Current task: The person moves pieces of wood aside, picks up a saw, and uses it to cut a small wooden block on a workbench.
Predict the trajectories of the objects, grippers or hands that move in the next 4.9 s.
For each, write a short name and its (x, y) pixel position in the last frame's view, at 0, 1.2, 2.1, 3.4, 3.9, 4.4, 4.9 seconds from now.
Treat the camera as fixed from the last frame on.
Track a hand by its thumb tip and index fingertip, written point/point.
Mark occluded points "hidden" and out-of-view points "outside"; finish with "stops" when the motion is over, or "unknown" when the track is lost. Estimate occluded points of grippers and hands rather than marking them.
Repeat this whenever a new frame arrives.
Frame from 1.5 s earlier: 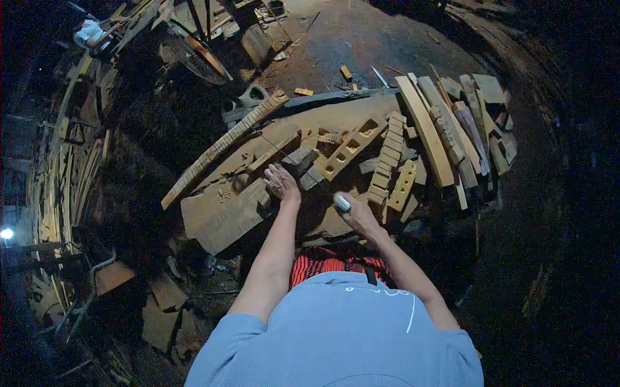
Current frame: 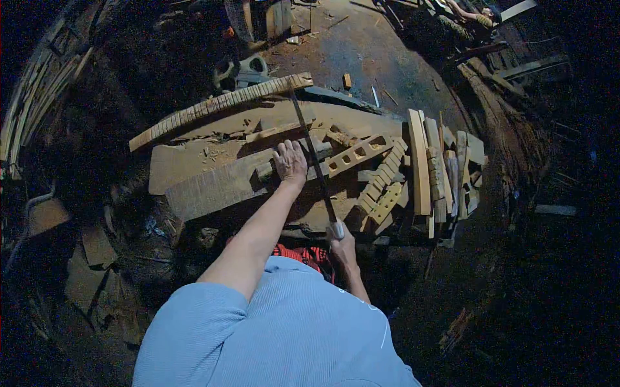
hand saw with silver handle: (317, 166) (309, 144) (310, 145) (322, 197) (313, 158) (320, 189) (319, 187)
right hand: (332, 234)/(335, 219) (323, 211)/(328, 199) (325, 214)/(328, 200) (333, 271)/(338, 250) (323, 224)/(329, 209) (336, 262)/(341, 243) (334, 260)/(338, 247)

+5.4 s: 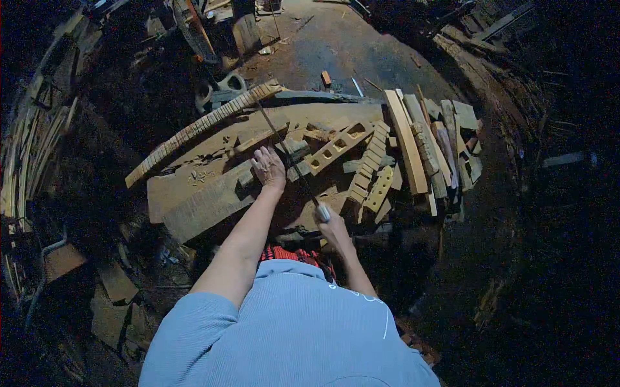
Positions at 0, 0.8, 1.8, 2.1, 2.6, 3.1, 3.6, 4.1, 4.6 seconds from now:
hand saw with silver handle: (290, 158) (297, 173) (285, 151) (291, 159) (300, 177) (294, 166) (295, 169) stops
right hand: (318, 221)/(318, 205) (326, 244)/(326, 222) (318, 218)/(316, 197) (319, 225)/(316, 206) (332, 254)/(331, 232) (318, 230)/(323, 218) (327, 241)/(324, 219) (327, 250)/(328, 228) (327, 243)/(328, 224)

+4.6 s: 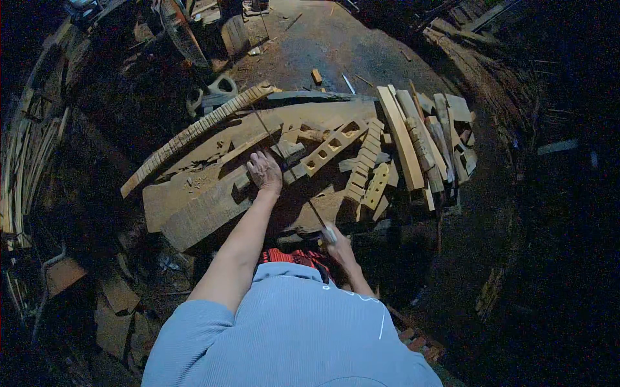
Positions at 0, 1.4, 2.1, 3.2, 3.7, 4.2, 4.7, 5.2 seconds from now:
hand saw with silver handle: (292, 174) (284, 159) (283, 156) (310, 193) (306, 198) (282, 152) (302, 189) (284, 156)
right hand: (327, 243)/(326, 224) (314, 226)/(313, 205) (315, 221)/(312, 203) (351, 266)/(347, 244) (336, 271)/(338, 250) (312, 218)/(312, 198) (337, 259)/(336, 240) (319, 228)/(316, 205)

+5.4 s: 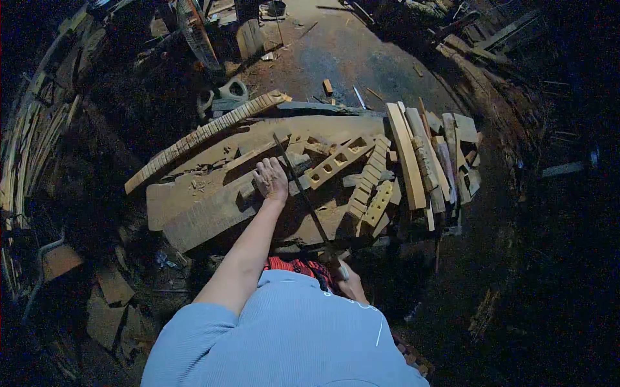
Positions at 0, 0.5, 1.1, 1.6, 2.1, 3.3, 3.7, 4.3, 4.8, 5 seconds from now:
hand saw with silver handle: (310, 207) (283, 154) (311, 207) (283, 151) (314, 218) (313, 213) (288, 160) (314, 217) stops
right hand: (337, 281)/(337, 261) (312, 220)/(313, 202) (336, 282)/(338, 259) (309, 213)/(308, 193) (338, 292)/(340, 273) (339, 282)/(340, 263) (311, 220)/(315, 214) (339, 289)/(339, 271) (352, 290)/(351, 271) (349, 287)/(348, 272)

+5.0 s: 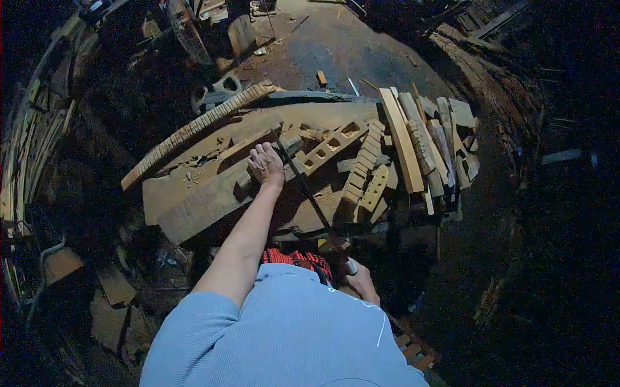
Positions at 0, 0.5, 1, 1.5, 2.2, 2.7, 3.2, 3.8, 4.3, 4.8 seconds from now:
hand saw with silver handle: (314, 203) (292, 164) (299, 174) (291, 149) (296, 189) (310, 212) (294, 183) (287, 167) (303, 198) (292, 177)
small grey-brown wooden block: (270, 164) (269, 162) (271, 166) (247, 161) (271, 161) stops
left hand: (268, 151)/(268, 152) (268, 150)/(267, 150) (270, 153)/(268, 152) (260, 147)/(256, 146) (261, 158)/(258, 158) stops
right hand: (347, 274)/(346, 259) (324, 229)/(324, 218) (332, 246)/(333, 231) (323, 213)/(325, 193) (327, 256)/(332, 240) (337, 279)/(342, 259) (326, 251)/(331, 235) (321, 226)/(321, 208) (334, 270)/(337, 250) (329, 251)/(328, 226)

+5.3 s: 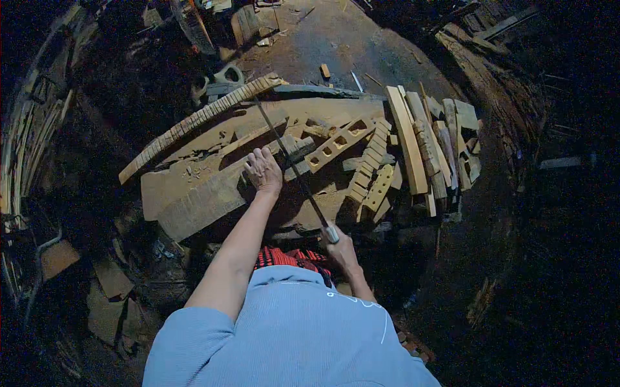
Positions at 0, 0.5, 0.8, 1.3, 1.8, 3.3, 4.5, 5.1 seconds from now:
hand saw with silver handle: (295, 171) (307, 193) (295, 170) (298, 172) (280, 145) (292, 158) (317, 195) (306, 174)
small grey-brown wooden block: (279, 161) (280, 161) (278, 161) (280, 158) (277, 159) (266, 154) (281, 156) (281, 157)
left hand: (268, 157)/(265, 153) (268, 157)/(265, 152) (269, 158)/(265, 153) (266, 156)/(264, 152) (263, 158)/(259, 155) (256, 156)/(251, 152) (265, 155)/(261, 151) (266, 157)/(263, 155)
right hand: (324, 238)/(326, 223) (335, 269)/(336, 246) (324, 241)/(327, 224) (332, 240)/(335, 225) (320, 204)/(315, 184) (321, 209)/(321, 193) (357, 254)/(356, 243) (341, 233)/(340, 220)

